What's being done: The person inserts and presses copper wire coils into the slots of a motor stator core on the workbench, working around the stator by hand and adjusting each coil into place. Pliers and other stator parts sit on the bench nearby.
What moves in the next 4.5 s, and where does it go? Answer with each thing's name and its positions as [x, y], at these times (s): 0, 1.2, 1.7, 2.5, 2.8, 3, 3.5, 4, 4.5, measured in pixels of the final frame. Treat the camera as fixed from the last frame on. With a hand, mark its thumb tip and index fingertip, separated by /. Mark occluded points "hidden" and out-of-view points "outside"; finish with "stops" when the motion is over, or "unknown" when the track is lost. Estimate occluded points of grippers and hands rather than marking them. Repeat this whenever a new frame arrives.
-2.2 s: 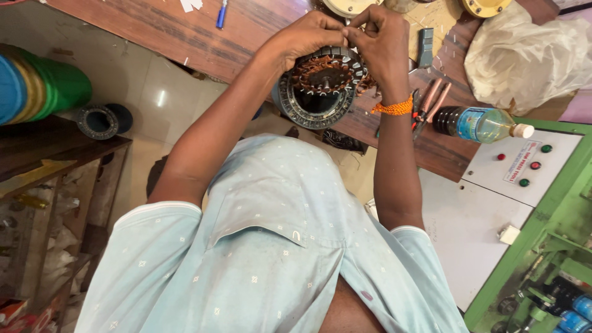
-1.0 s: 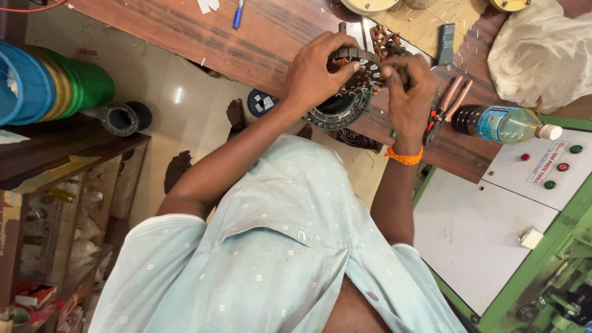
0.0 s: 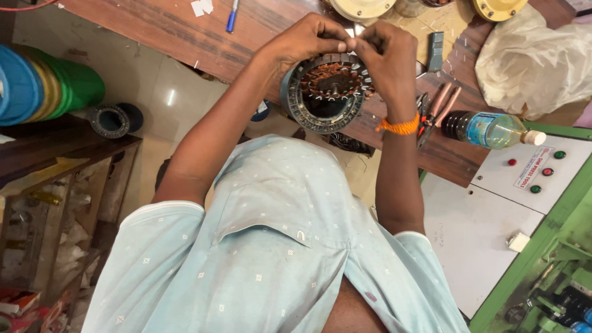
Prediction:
round stator core with copper windings: [333, 77] [346, 74] [341, 74] [340, 76] [344, 77] [345, 75] [341, 76] [332, 79] [339, 79]
left hand: [345, 52]/[351, 47] [357, 67]/[355, 49] [356, 46]/[351, 37] [345, 52]/[348, 51] [354, 72]/[349, 52] [353, 69]/[350, 51] [349, 60]/[343, 48] [340, 55]/[346, 52] [344, 64]/[342, 52]
right hand: [351, 42]/[359, 43] [380, 53]/[383, 56] [361, 33]/[366, 31] [344, 83]/[350, 84] [365, 83]/[368, 84] [381, 70]/[383, 69] [355, 41]/[358, 40] [352, 50]/[359, 49] [342, 92]/[345, 96]

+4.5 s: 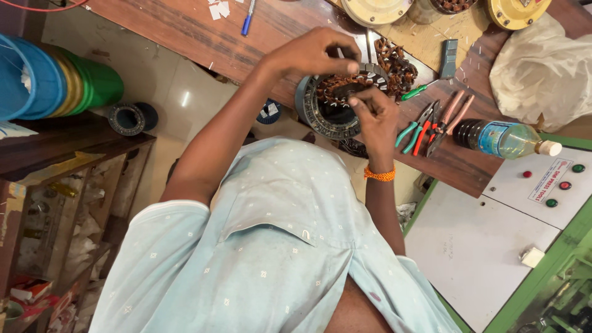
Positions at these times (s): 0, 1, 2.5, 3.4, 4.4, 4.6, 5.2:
left hand: [357, 69]/[355, 57] [365, 60]/[359, 49] [369, 75]/[366, 56] [359, 58]/[366, 55] [371, 78]/[367, 58] [370, 78]/[366, 58] [367, 56]/[371, 54]
right hand: [353, 97]/[357, 100] [375, 44]/[377, 42] [394, 66]/[397, 68] [368, 53]/[374, 53] [390, 86]/[393, 84] [392, 67]/[394, 65] [373, 45]/[378, 43]

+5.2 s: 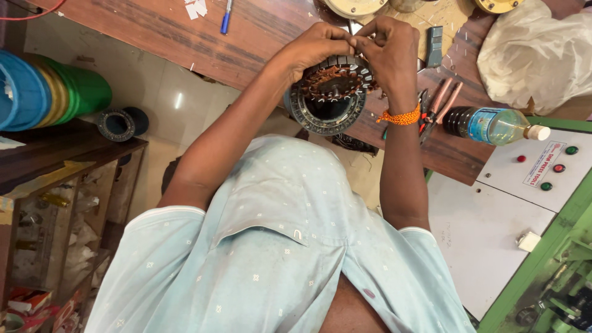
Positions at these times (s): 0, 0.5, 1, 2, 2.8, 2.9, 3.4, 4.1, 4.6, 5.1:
left hand: [352, 49]/[357, 47] [337, 59]/[344, 55] [352, 76]/[350, 55] [352, 44]/[356, 45] [342, 53]/[349, 47] [346, 52]/[352, 42] [352, 68]/[347, 51] [355, 40]/[354, 35] [343, 53]/[348, 47] [339, 55]/[345, 51]
right hand: [358, 37]/[363, 35] [342, 82]/[350, 81] [371, 85]/[375, 87] [358, 30]/[369, 28] [347, 77]/[351, 78] [347, 83]/[351, 86] [377, 70]/[379, 72] [357, 29]/[364, 27] [347, 65]/[358, 66] [344, 78]/[351, 78]

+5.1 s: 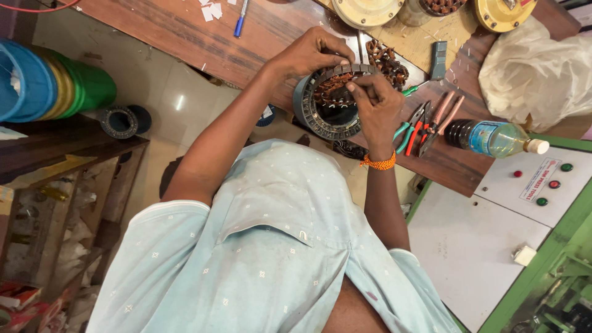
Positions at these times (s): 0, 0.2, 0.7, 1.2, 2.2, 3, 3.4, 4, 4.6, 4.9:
left hand: [347, 65]/[353, 61] [347, 74]/[353, 63] [356, 81]/[353, 63] [359, 56]/[361, 49] [356, 83]/[352, 64] [360, 61]/[352, 50] [346, 59]/[353, 54] [360, 88]/[354, 69] [362, 80]/[359, 61] [364, 62]/[358, 46]
right hand: [351, 87]/[358, 87] [356, 96]/[362, 97] [373, 67]/[377, 68] [359, 45]/[362, 43] [369, 97]/[372, 101] [366, 44]/[367, 42] [357, 55]/[362, 52] [364, 101]/[367, 107] [378, 57]/[379, 57] [369, 51]/[371, 47]

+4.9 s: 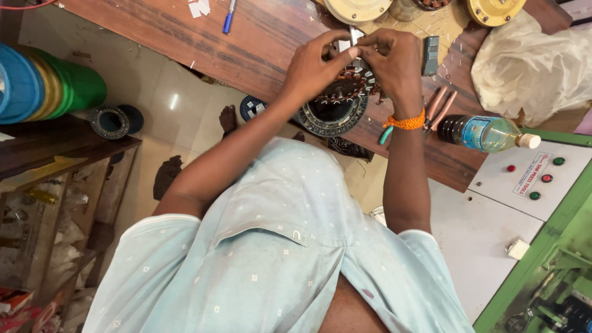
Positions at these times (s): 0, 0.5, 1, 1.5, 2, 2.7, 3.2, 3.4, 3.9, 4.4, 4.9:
left hand: [357, 58]/[350, 42] [346, 56]/[351, 48] [353, 67]/[351, 57] [363, 75]/[359, 57] [357, 54]/[359, 49] [340, 63]/[345, 58] [358, 76]/[353, 58] [358, 73]/[352, 56] [353, 51]/[352, 45] [336, 62]/[342, 59] [351, 74]/[350, 61]
right hand: [361, 47]/[363, 43] [348, 51]/[359, 52] [352, 88]/[356, 95] [376, 71]/[379, 72] [361, 47]/[364, 46] [344, 83]/[351, 83] [369, 88]/[372, 89] [379, 70]/[380, 73] [358, 40]/[359, 38] [344, 71]/[352, 70] [363, 94]/[364, 95]

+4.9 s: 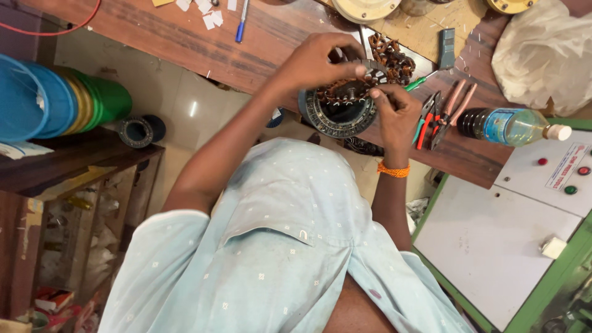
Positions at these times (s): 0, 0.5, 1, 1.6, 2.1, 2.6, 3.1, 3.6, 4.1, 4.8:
left hand: [360, 72]/[358, 59] [361, 73]/[355, 57] [359, 46]/[363, 36] [353, 59]/[358, 54] [365, 74]/[358, 56] [357, 45]/[358, 38] [346, 59]/[351, 57] [365, 80]/[351, 60] [368, 77]/[352, 59] [367, 73]/[351, 56]
right hand: [374, 91]/[375, 92] [378, 45]/[381, 47] [357, 25]/[362, 24] [360, 88]/[365, 91] [385, 63]/[387, 62] [361, 37]/[368, 36] [355, 69]/[362, 68] [377, 88]/[380, 89] [380, 49]/[382, 47] [381, 56]/[387, 59]

